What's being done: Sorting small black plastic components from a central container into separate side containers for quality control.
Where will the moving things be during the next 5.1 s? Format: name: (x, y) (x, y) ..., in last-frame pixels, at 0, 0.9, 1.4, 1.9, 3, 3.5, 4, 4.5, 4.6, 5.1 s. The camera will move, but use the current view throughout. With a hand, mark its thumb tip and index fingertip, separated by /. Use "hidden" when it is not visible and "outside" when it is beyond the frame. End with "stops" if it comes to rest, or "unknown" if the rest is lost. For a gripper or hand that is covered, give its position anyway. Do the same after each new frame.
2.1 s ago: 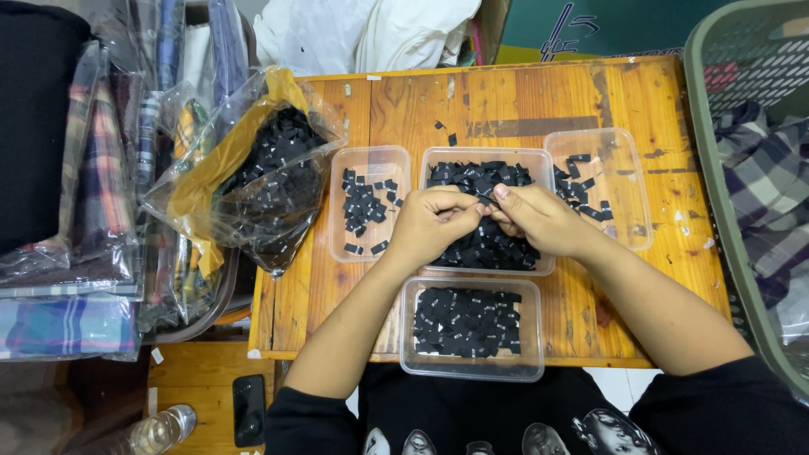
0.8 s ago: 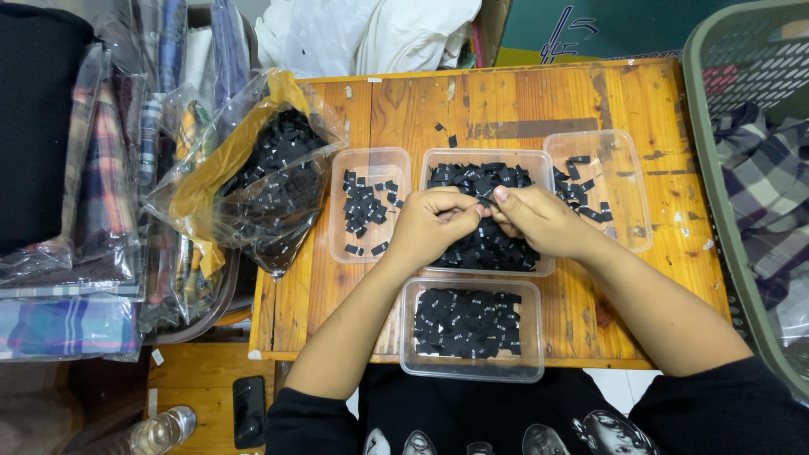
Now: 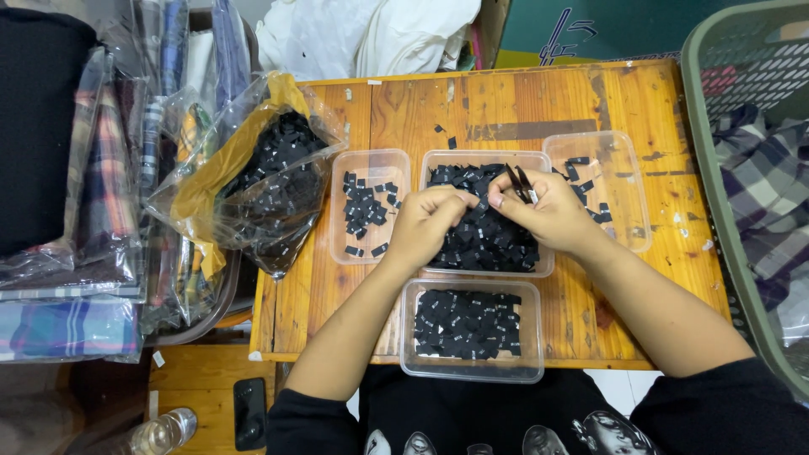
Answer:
black thread snips: (522, 186) (532, 238) (513, 248) (514, 195) (515, 208) (523, 210) (529, 192) (525, 183) (514, 196) (490, 200)
left hand: (466, 198)/(479, 210) (450, 199)/(470, 176) (453, 193)/(468, 173) (446, 187)/(469, 170) (455, 200)/(485, 184) (464, 206)/(493, 191) (479, 213)/(478, 192) (478, 206)/(479, 198) (474, 202)/(478, 197) (472, 201)/(473, 195)
right hand: (488, 197)/(487, 193) (494, 268)/(493, 266) (477, 279)/(474, 278) (480, 219)/(478, 198) (478, 222)/(473, 209) (478, 221)/(475, 215) (487, 195)/(485, 192) (492, 183)/(485, 180) (528, 170)/(484, 198) (494, 186)/(499, 226)

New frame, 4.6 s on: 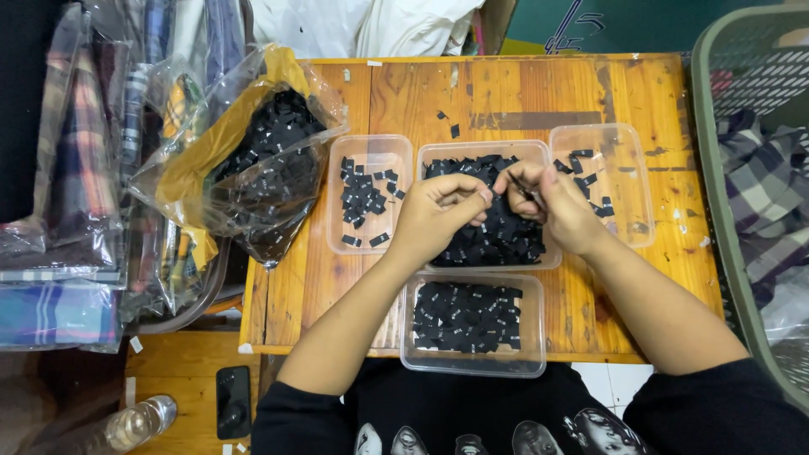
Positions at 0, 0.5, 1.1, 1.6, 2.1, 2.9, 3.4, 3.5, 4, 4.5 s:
black thread snips: (528, 191) (501, 193) stops
right hand: (546, 164)/(496, 191) (507, 179)/(509, 220) (502, 180)/(513, 224) stops

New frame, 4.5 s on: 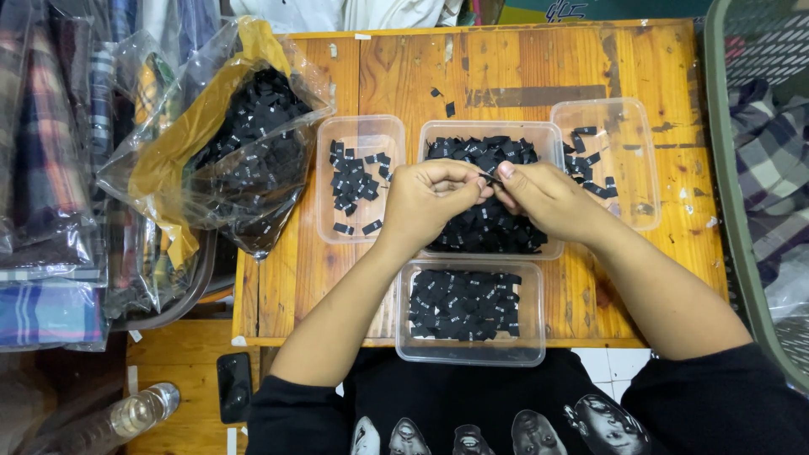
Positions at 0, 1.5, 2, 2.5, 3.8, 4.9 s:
black thread snips: (496, 179) (530, 171) (531, 168) (540, 161) (538, 162) (530, 167)
left hand: (485, 184)/(485, 179) (483, 178)/(485, 166) (487, 182)/(483, 165) (482, 186)/(480, 172) (486, 174)/(488, 169) (479, 169)/(479, 159)
right hand: (501, 165)/(512, 211) (490, 192)/(493, 186) (490, 201)/(491, 183) (502, 176)/(501, 171) (499, 177)/(500, 170) (541, 143)/(496, 175)

